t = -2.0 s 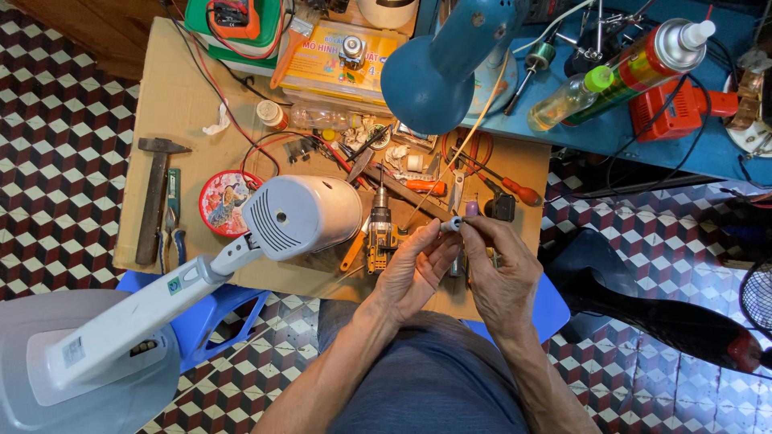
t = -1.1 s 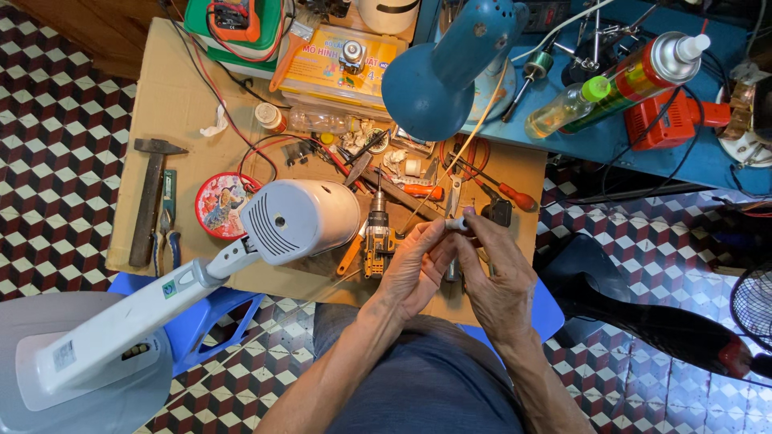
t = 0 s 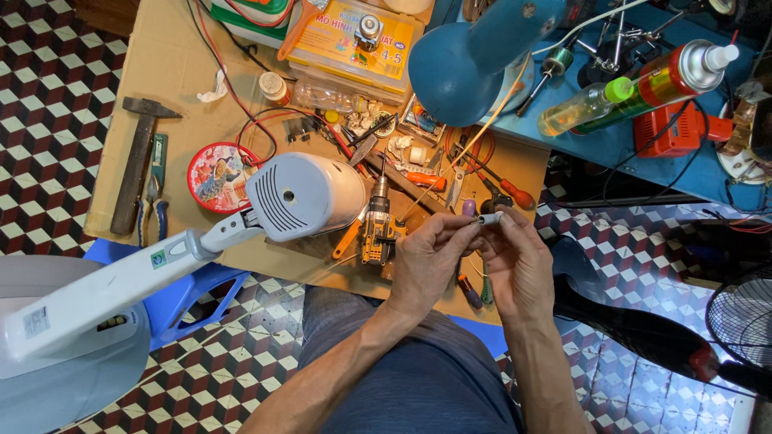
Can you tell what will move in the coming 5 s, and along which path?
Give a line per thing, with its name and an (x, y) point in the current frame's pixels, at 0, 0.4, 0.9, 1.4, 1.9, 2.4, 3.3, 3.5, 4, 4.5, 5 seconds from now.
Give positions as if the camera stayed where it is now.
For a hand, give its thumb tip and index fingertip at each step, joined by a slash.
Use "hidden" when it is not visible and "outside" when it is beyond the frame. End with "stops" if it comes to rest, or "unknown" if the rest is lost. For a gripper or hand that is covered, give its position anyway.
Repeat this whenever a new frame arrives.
small white plastic tube: (490, 218) (474, 222) (452, 214) (430, 183) (419, 159) (416, 161) (419, 165) (429, 162) (432, 167) (420, 169) hidden
left hand: (473, 230)/(474, 222) (467, 235)/(464, 224) (427, 219)/(436, 214) (414, 194)/(425, 188) (410, 172)/(421, 169) (408, 167)/(420, 166) (408, 172)/(418, 171) (410, 171)/(421, 168) (405, 180)/(411, 179) (392, 209)/(397, 205) (346, 258)/(349, 246)
right hand: (509, 220)/(501, 209) (490, 219)/(482, 213) (462, 221)/(471, 203) (428, 189)/(432, 174) (420, 153)/(422, 139) (417, 152)/(423, 146) (417, 158)/(421, 147) (428, 159)/(433, 150) (442, 163)/(447, 154) (428, 167)/(434, 155) (413, 198)/(415, 192)

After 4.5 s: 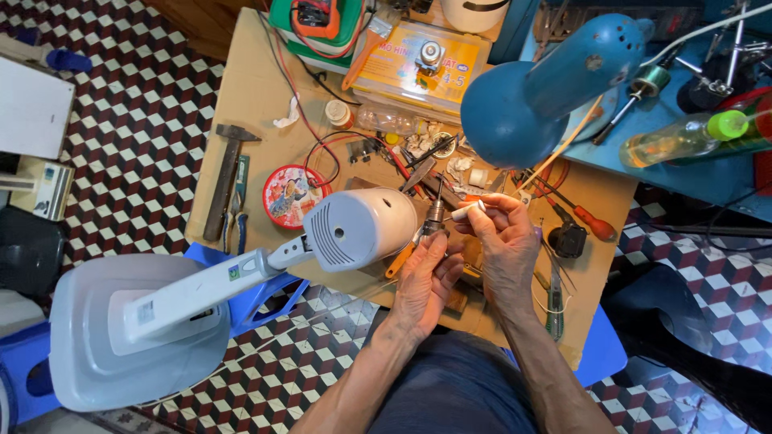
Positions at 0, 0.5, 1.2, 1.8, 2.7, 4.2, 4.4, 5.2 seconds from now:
round red patterned tin lid: (294, 195) (294, 195) (294, 195) (294, 195) (294, 195) (275, 174) stops
left hand: (436, 244)/(442, 239) (389, 283)/(393, 271) (386, 276)/(394, 266) (403, 275)/(410, 262) (388, 313)/(401, 308) (284, 200)/(265, 149) (285, 186)/(254, 137) (285, 194)/(261, 143)
right hand: (475, 211)/(482, 198) (461, 227)/(464, 220) (471, 235)/(473, 227) (507, 257)/(508, 250) (397, 336)/(395, 313) (311, 179)/(310, 183) (324, 181)/(319, 182) (326, 178)/(327, 190)

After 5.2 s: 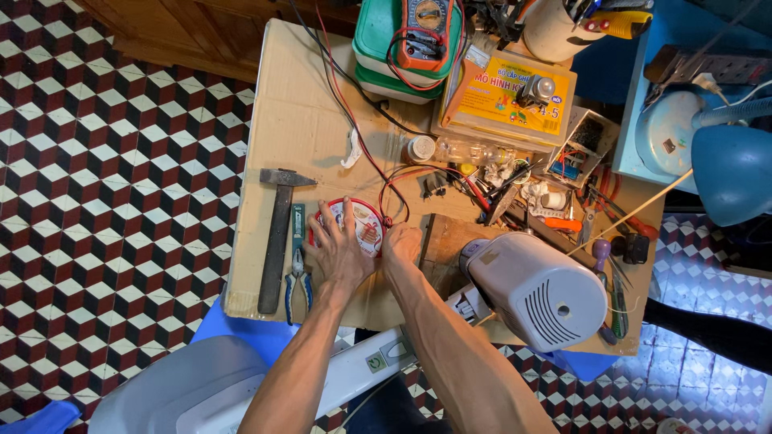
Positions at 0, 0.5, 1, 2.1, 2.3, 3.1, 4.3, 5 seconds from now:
round red patterned tin lid: (351, 229) (358, 226) (352, 229) (295, 208) (290, 207) (319, 175) stops
left hand: (382, 255)/(344, 201) (393, 246)/(344, 196) (384, 250)/(354, 197) (291, 197)/(270, 186) (292, 214)/(244, 187) (307, 194)/(274, 161) (378, 230)/(374, 219) (371, 228)/(362, 223)
right hand: (403, 224)/(397, 234) (400, 224)/(396, 232) (401, 226)/(401, 237) (395, 238)/(392, 242) (381, 250)/(377, 258) (429, 257)/(411, 257) (431, 274)/(409, 275) (432, 279)/(413, 280)

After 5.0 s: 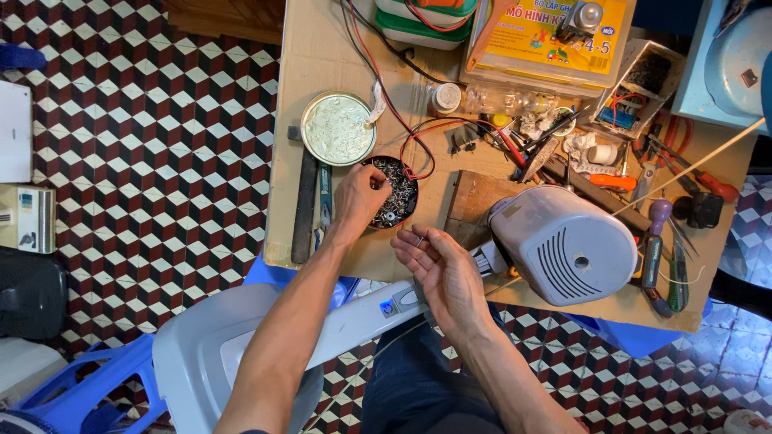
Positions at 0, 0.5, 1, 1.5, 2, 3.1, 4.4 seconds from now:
small metal screw: (420, 241) (419, 231) (418, 222) (425, 228) hidden (415, 244) (415, 245)
left hand: (388, 184)/(379, 179) (369, 202)/(366, 194) (357, 192)/(353, 183) (367, 174)/(365, 173) (371, 253)/(370, 244) (379, 216)/(374, 198) (379, 220)/(376, 210)
right hand: (436, 230)/(416, 231) (420, 223)/(405, 222) (426, 221)/(419, 216) (434, 228)/(427, 222) (402, 244)/(392, 243) (424, 239)/(416, 240) (424, 239)/(418, 241)

